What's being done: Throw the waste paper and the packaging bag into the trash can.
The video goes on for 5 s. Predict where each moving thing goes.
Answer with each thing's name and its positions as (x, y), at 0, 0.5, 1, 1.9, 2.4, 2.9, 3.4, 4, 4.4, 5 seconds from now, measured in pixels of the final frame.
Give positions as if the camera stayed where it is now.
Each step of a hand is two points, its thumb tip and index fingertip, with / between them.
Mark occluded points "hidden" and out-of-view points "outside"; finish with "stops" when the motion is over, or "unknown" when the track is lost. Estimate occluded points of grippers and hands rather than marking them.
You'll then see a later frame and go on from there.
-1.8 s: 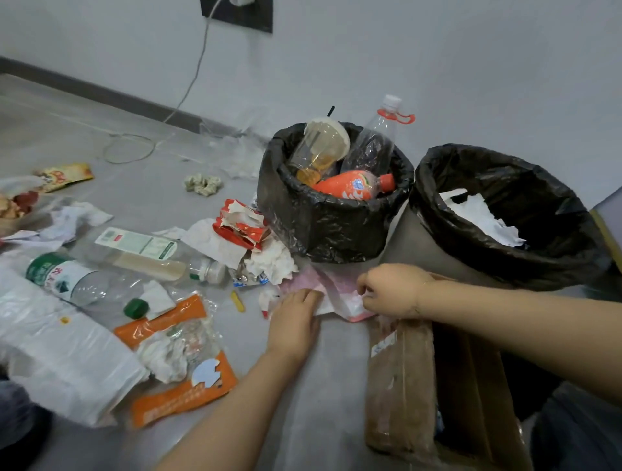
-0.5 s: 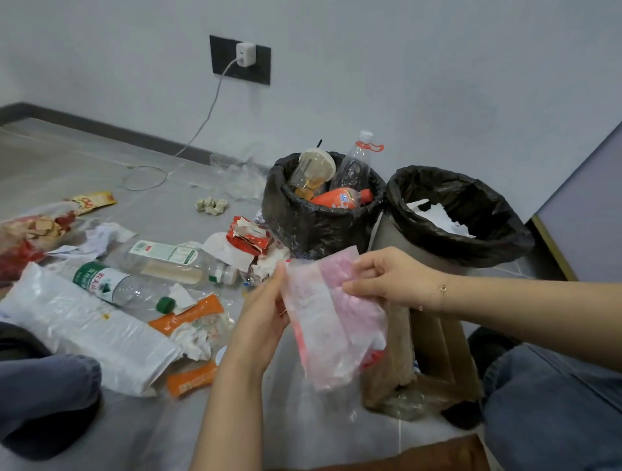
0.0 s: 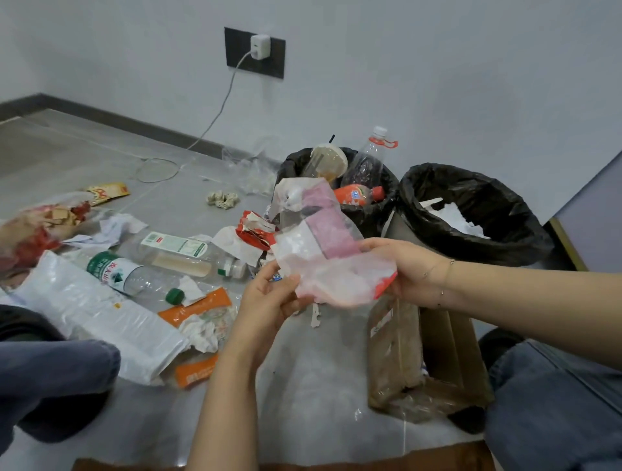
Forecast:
pink, red and white packaging bag: (326, 253) (351, 309) (346, 304) (337, 294) (348, 296) (422, 280) (436, 309) (384, 356) (389, 356) (419, 359)
brown cardboard box: (426, 357) (426, 357) (426, 357) (426, 357) (426, 357) (426, 357) (423, 357) (407, 330) (411, 329) (436, 351)
left hand: (298, 278)/(301, 259) (295, 268)/(319, 280) (319, 280)/(324, 283) (306, 289)/(310, 274) (341, 288)/(322, 267) (386, 284)/(364, 260) (382, 319)/(398, 296) (352, 312)/(370, 300) (355, 309)/(371, 298) (293, 298)/(295, 283)
right hand: (356, 261)/(342, 255) (378, 257)/(363, 277) (372, 269)/(361, 248) (366, 285)/(349, 277) (369, 283)/(366, 278) (442, 288)/(437, 273) (456, 314)/(447, 296) (387, 360)/(375, 352) (387, 340)/(378, 339) (357, 267)/(347, 268)

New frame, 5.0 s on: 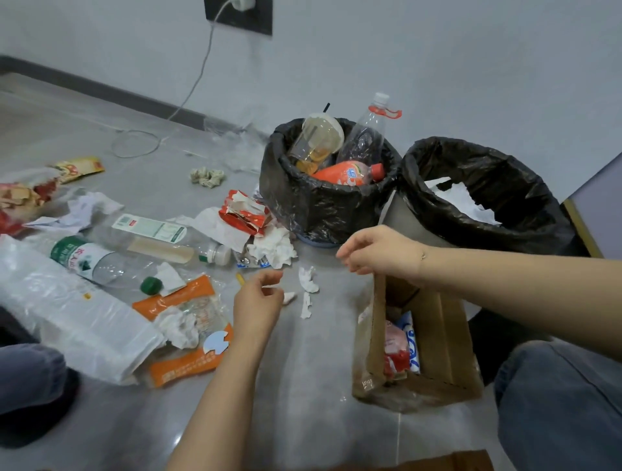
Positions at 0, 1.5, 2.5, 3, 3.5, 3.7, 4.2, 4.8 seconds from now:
small white paper scrap: (288, 297) (268, 304) (391, 179) hidden hidden hidden hidden hidden
torn white paper scraps: (308, 285) (305, 311) (435, 172) hidden hidden hidden hidden hidden
crumpled white tissue: (178, 326) (178, 326) (178, 326) (178, 326) (178, 326) (178, 326) (197, 319) (222, 311)
orange and clear snack bag: (194, 329) (194, 329) (194, 329) (194, 329) (194, 329) (194, 329) (197, 326) (259, 299)
pale blue round paper scrap: (216, 342) (216, 342) (216, 342) (216, 342) (216, 342) (216, 342) (216, 342) (248, 328)
left hand: (279, 290)/(282, 273) (273, 301)/(270, 301) (398, 181)/(396, 179) (417, 182)/(413, 167) (286, 262)/(288, 249) (230, 286)/(234, 265) (174, 319)/(183, 302) (216, 305)/(212, 285)
right hand: (349, 258)/(338, 259) (316, 304)/(302, 301) (432, 179)/(429, 168) (472, 189)/(467, 179) (315, 226)/(304, 224) (259, 254)/(255, 256) (215, 324)/(231, 318) (278, 290)/(280, 286)

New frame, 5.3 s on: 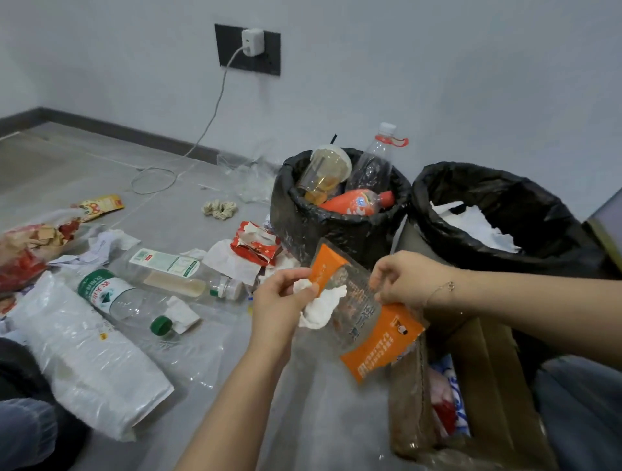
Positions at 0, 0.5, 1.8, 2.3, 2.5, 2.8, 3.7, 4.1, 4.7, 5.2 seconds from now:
brown cardboard box: (466, 393) (466, 393) (466, 393) (466, 393) (466, 393) (466, 393) (436, 373) (435, 366) (431, 360) (415, 353)
crumpled white tissue: (319, 303) (459, 185) hidden hidden hidden hidden hidden hidden hidden hidden
orange and clear snack bag: (362, 311) (458, 268) (376, 247) (364, 304) (376, 304) (445, 309) (456, 362) (444, 411) (425, 393) (415, 362)
left hand: (316, 288)/(311, 273) (447, 165)/(449, 146) (343, 262)/(351, 254) (330, 274)/(333, 270) (355, 292)/(348, 252) (392, 300)/(368, 268) (400, 350)/(397, 319) (402, 350)/(400, 324) (386, 349)/(387, 323) (299, 322)/(297, 320)
right hand: (372, 295)/(371, 290) (490, 245)/(481, 243) (420, 252)/(404, 239) (398, 262)/(392, 281) (395, 291)/(402, 272) (436, 289)/(440, 286) (433, 322)/(438, 328) (412, 355)/(411, 360) (417, 379)/(427, 383) (366, 306)/(355, 304)

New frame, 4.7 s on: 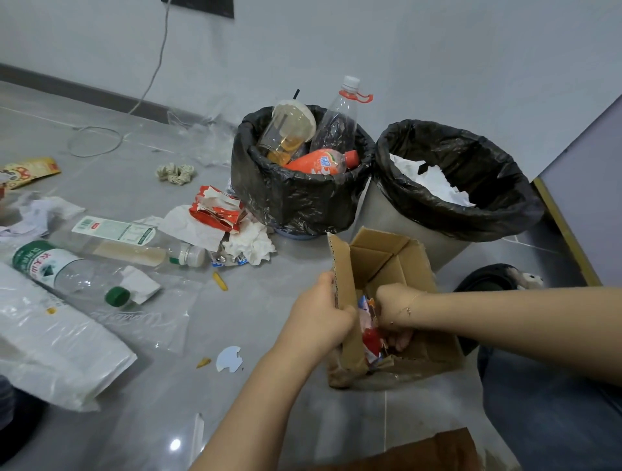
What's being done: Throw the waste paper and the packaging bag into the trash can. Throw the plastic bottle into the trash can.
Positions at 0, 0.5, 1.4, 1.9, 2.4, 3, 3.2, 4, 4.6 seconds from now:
brown cardboard box: (391, 311) (372, 298) stops
orange and clear snack bag: (385, 342) (377, 313) stops
pale blue round paper scrap: (229, 359) (229, 359) (169, 297) (151, 291) (154, 294) (218, 244) (308, 196) hidden hidden
yellow french fry: (220, 281) (220, 281) (220, 281) (220, 281) (217, 278) (267, 235) (343, 193) (438, 194) (438, 194)
left hand: (349, 304)/(350, 280) (263, 284)/(262, 282) (182, 292)/(164, 295) (155, 285)/(143, 291) (160, 286)/(150, 293) (219, 242)/(215, 243) (304, 201)/(302, 202) (353, 178)/(355, 166) (167, 267)/(170, 243)
right hand: (378, 330)/(387, 332) (329, 263)/(318, 262) (237, 324)/(231, 319) (208, 355)/(213, 350) (215, 282)/(225, 273) (279, 243)/(278, 241) (351, 204)/(354, 199) (405, 157)/(403, 156) (216, 256)/(215, 252)

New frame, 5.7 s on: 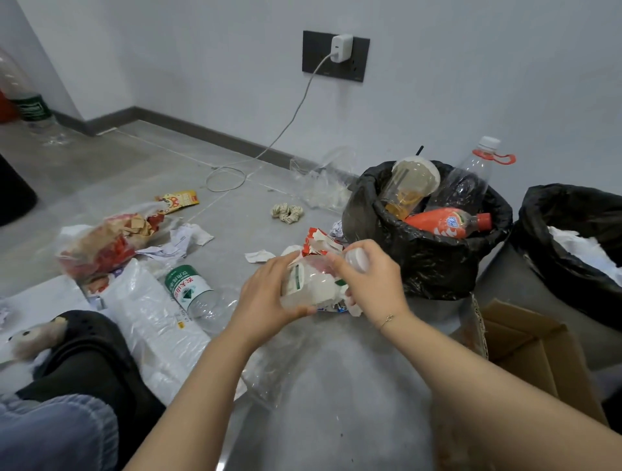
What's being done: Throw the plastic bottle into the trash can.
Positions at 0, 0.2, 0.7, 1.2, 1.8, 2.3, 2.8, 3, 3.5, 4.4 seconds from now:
square clear bottle with white cap: (316, 280) (325, 275) (325, 312) (391, 243) (472, 166) (459, 188) (489, 179) (534, 167) (503, 176) (495, 204)
water bottle with green cap: (201, 299) (192, 294) (212, 291) (339, 213) (412, 136) (399, 141) (394, 167) (414, 181) (415, 188) (426, 195)
left hand: (315, 308)/(299, 251) (228, 338)/(251, 288) (256, 299)/(258, 280) (391, 178)/(386, 155) (445, 97)/(435, 83) (405, 81)/(396, 80) (402, 85)/(390, 90) (440, 106)/(423, 109) (461, 156)/(416, 153) (466, 194)/(416, 168)
right hand: (323, 252)/(343, 259) (346, 241)/(364, 242) (319, 265)/(331, 252) (434, 135)/(423, 166) (568, 74)/(560, 92) (540, 114)/(534, 130) (554, 69)/(549, 94) (592, 37)/(600, 49) (496, 99)/(512, 101) (509, 138)/(515, 150)

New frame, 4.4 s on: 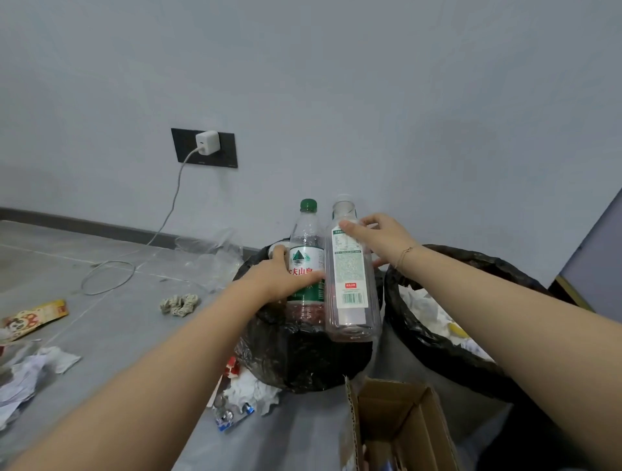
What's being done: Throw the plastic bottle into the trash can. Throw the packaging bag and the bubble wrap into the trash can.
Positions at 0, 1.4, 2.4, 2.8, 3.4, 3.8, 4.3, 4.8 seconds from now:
square clear bottle with white cap: (350, 277) (325, 264) (322, 254) (322, 254) (322, 254) (322, 254) hidden hidden
water bottle with green cap: (306, 267) (284, 259) (255, 270) (261, 274) stops
left hand: (323, 272)/(284, 248) (283, 275)/(272, 268) (244, 311)/(259, 310) (161, 397)/(179, 381) (123, 466)/(100, 449) outside outside outside
right hand: (342, 220)/(357, 225) (313, 234)/(329, 225) (284, 312)/(282, 312) (226, 384)/(223, 372) (150, 462)/(156, 442) (169, 458)/(174, 441) (120, 467)/(111, 468) outside

